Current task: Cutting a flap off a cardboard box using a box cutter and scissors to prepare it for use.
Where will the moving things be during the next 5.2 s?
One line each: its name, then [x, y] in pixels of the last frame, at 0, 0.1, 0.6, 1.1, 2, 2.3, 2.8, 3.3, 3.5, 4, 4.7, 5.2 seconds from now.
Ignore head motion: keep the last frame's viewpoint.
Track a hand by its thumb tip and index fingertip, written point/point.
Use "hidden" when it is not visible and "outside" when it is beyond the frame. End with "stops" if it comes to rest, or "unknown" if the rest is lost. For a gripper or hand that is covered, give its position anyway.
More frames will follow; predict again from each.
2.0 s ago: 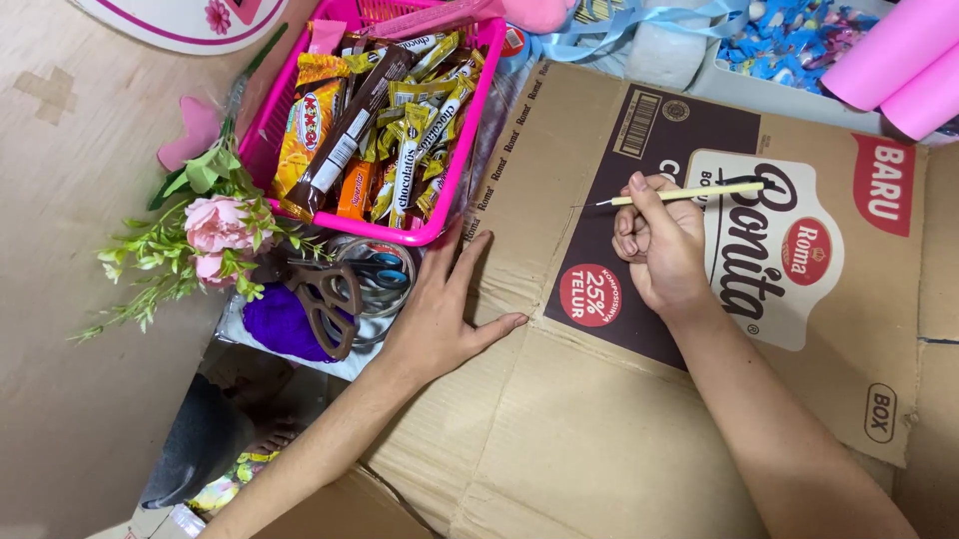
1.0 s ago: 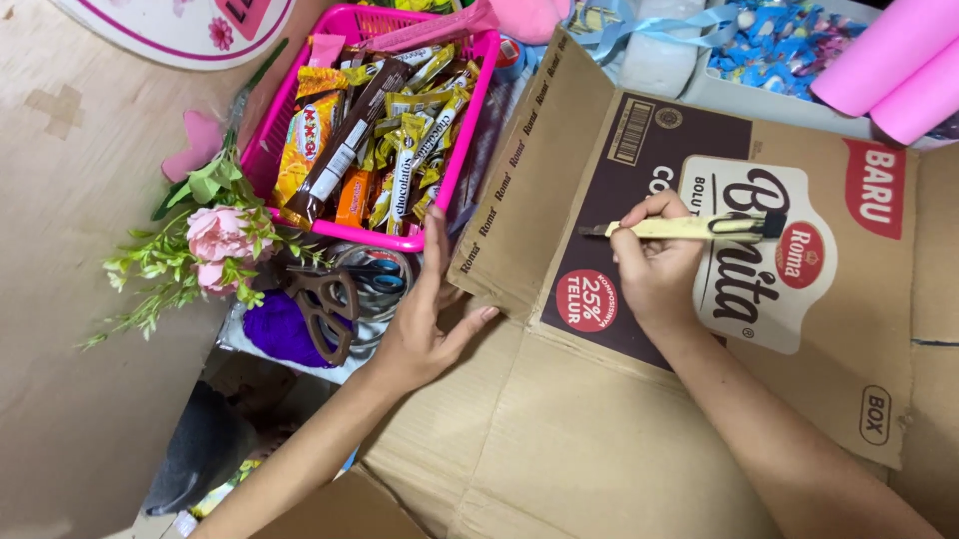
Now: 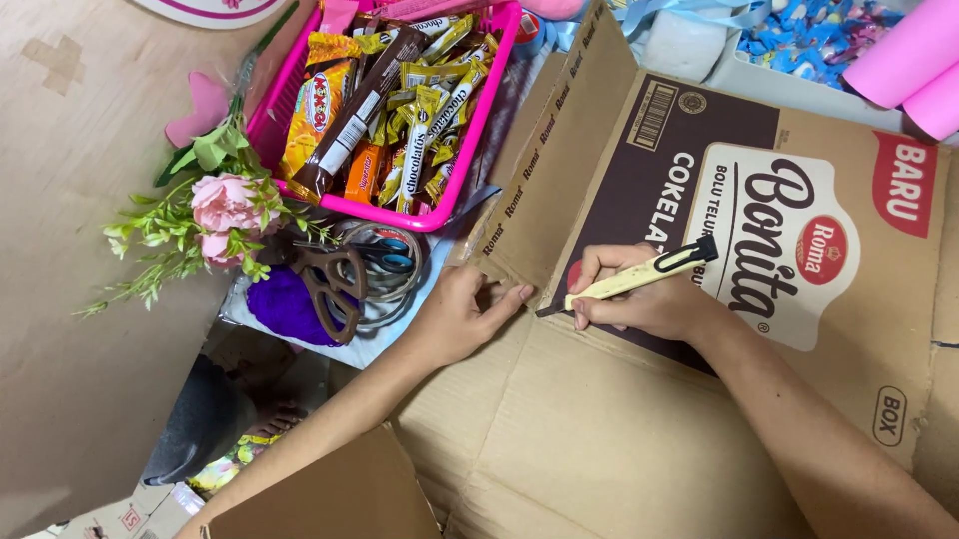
yellow and black box cutter: [632, 277] [632, 276] [632, 274] [642, 271] [637, 274] [636, 275] [636, 276] [637, 275] [634, 274] [677, 244] [702, 225] [699, 221]
left hand: [527, 287]/[527, 279] [526, 284]/[529, 271] [523, 273]/[523, 282] [525, 271]/[521, 286] [528, 274]/[522, 286] [527, 275]/[520, 289] [526, 277]/[518, 290] [526, 277]/[521, 286] [527, 277]/[520, 285] [501, 270]/[469, 188] [509, 281]/[537, 254] [522, 314]/[530, 249]
right hand: [576, 311]/[571, 298] [577, 311]/[571, 301] [580, 308]/[574, 300] [585, 301]/[581, 292] [581, 305]/[575, 295] [582, 307]/[576, 296] [582, 309]/[578, 300] [581, 306]/[577, 296] [579, 306]/[575, 296] [611, 253]/[613, 245] [667, 198]/[641, 197] [661, 206]/[645, 186]

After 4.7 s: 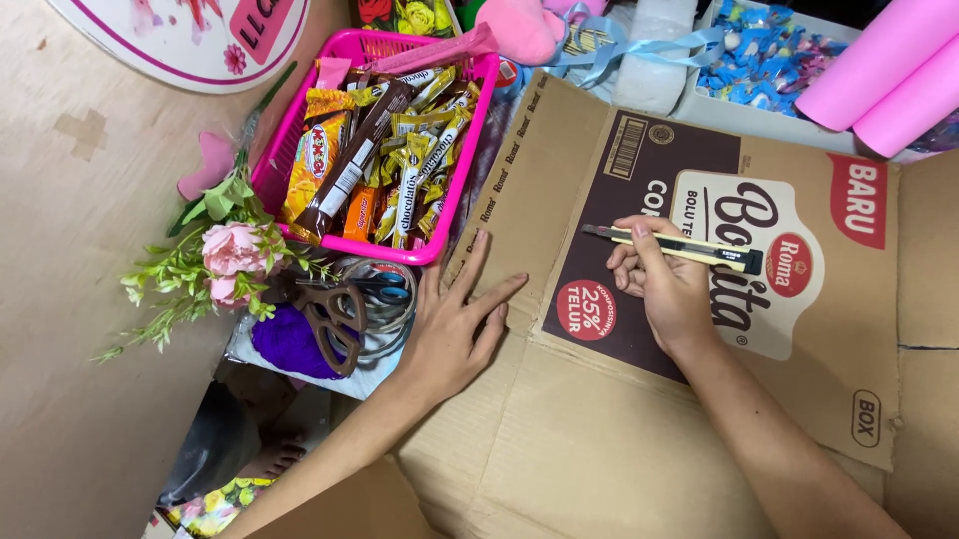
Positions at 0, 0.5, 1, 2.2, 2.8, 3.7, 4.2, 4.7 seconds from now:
yellow and black box cutter: [674, 246] [672, 243] [673, 239] [653, 136] stops
left hand: [499, 307]/[524, 280] [513, 337]/[517, 276] [528, 334]/[530, 293] [573, 282]/[561, 211] stops
right hand: [640, 223]/[617, 223] [635, 230]/[620, 213] [632, 233]/[624, 208] [624, 121]/[630, 116] stops

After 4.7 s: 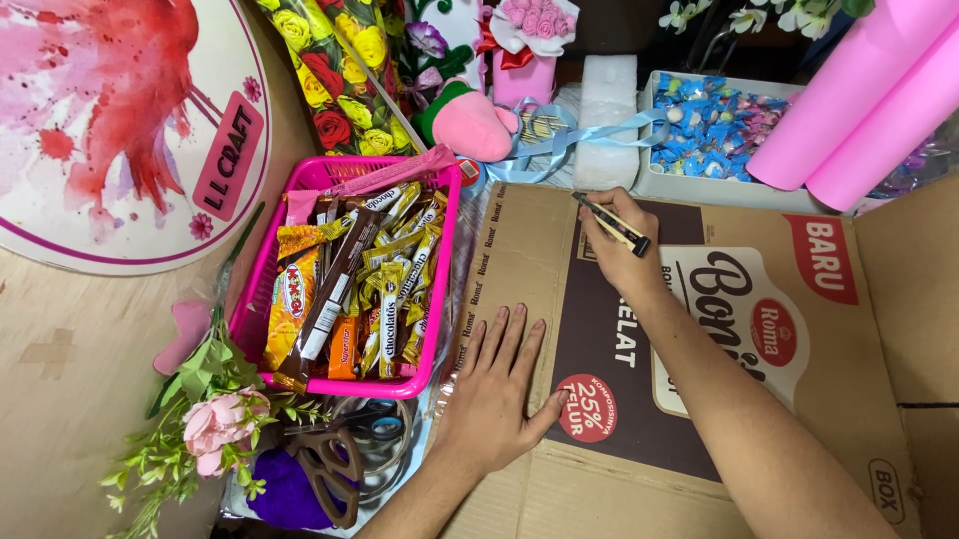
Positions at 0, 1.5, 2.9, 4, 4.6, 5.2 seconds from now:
yellow and black box cutter: [611, 223] [607, 247] [610, 279] [609, 303] [610, 317] [608, 337]
left hand: [564, 395]/[540, 319] [561, 393]/[523, 318] [560, 399]/[520, 323] [560, 398]/[520, 322] [560, 400]/[521, 323] [538, 396]/[521, 324]
right hand: [584, 210]/[587, 207] [581, 235]/[581, 230] [583, 262]/[581, 258] [578, 285]/[576, 280] [578, 303]/[579, 297] [574, 322]/[576, 315]

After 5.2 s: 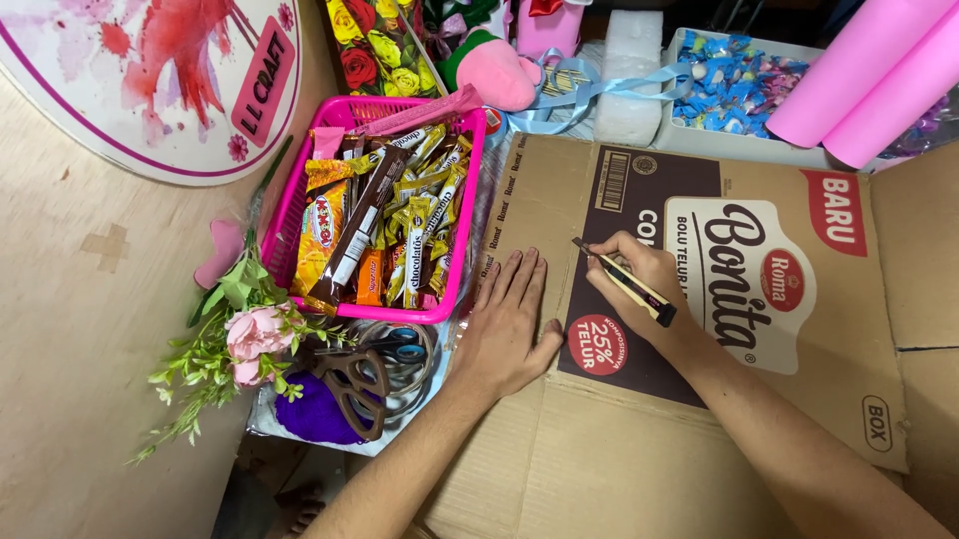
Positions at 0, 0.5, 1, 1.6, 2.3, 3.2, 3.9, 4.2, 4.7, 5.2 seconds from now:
yellow and black box cutter: [626, 280] [624, 296] [627, 322] [627, 348] [623, 368] [625, 408] [636, 413] [698, 348] [702, 304] [718, 297]
left hand: [558, 331]/[543, 265] [543, 327]/[540, 264] [538, 328]/[537, 266] [534, 325]/[536, 267] [518, 318]/[538, 278] [519, 319]/[537, 278] [521, 318]/[535, 277] [528, 311]/[525, 271] [540, 315]/[523, 260] [674, 387]/[668, 276]
right hand: [594, 265]/[596, 259] [593, 277]/[594, 273] [592, 304]/[591, 298] [589, 325]/[587, 319] [585, 345]/[580, 337] [578, 379]/[574, 367] [582, 397]/[576, 387] [631, 332]/[625, 321] [656, 270]/[646, 263] [674, 248]/[664, 250]

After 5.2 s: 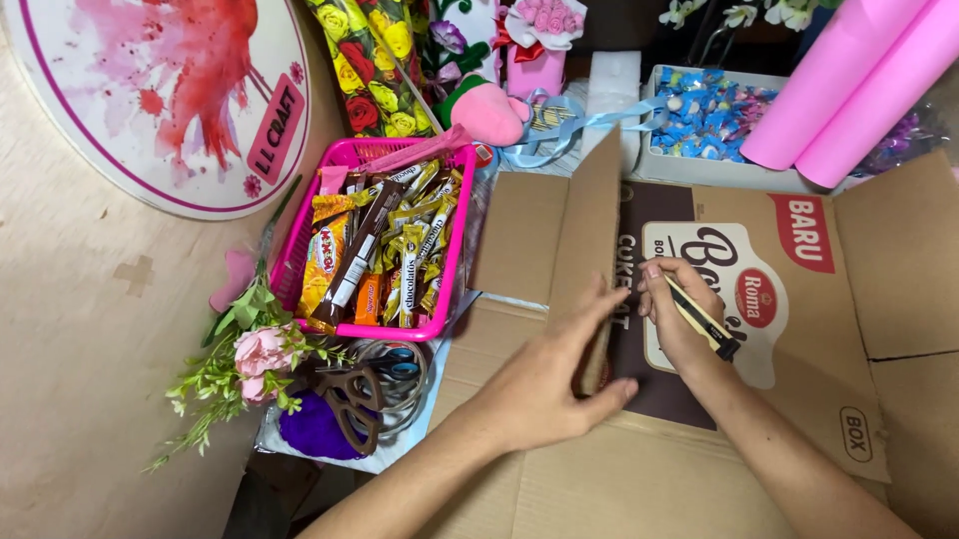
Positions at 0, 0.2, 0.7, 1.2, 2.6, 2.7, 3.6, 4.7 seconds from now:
yellow and black box cutter: [694, 311] [704, 310] [690, 306] [685, 302] [693, 268] [696, 269] [658, 260] [642, 266]
left hand: [633, 390]/[626, 289] [626, 449]/[635, 354] [624, 432]/[630, 361] [623, 482]/[626, 386] [600, 409]/[605, 354] [597, 407]/[603, 354] [539, 368]/[532, 345] [537, 393]/[546, 375]
right hand: [650, 266]/[642, 268] [666, 259]/[660, 262] [646, 272]/[645, 266] [632, 282]/[638, 278] [685, 268]/[703, 227] [687, 268]/[707, 226] [650, 283]/[661, 234] [639, 291]/[641, 240]

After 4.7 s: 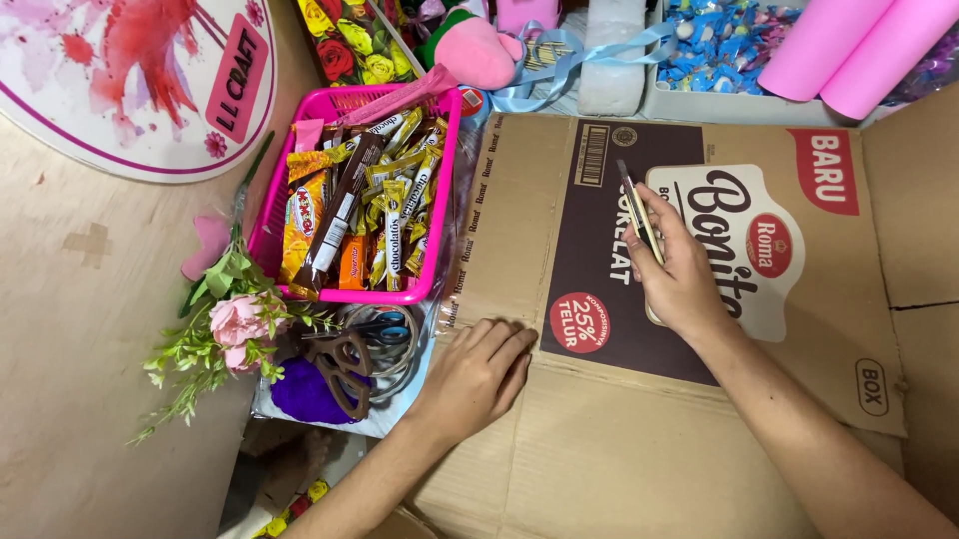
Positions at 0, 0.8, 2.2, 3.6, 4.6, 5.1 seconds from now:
yellow and black box cutter: [641, 217] [637, 224] [591, 269] [591, 269] [585, 256] [573, 314]
small scissors with black and blue handles: [378, 328] [378, 328] [369, 345] [561, 330] [591, 242] [624, 292]
left hand: [528, 356]/[536, 336] [528, 358]/[533, 351] [359, 408]/[324, 384] outside [475, 434]/[474, 360] [556, 411]/[550, 401]
right hand: [638, 244]/[641, 189] [633, 243]/[636, 190] [386, 360]/[367, 335] [595, 335]/[571, 351] [615, 264]/[599, 229] [585, 311]/[591, 284]

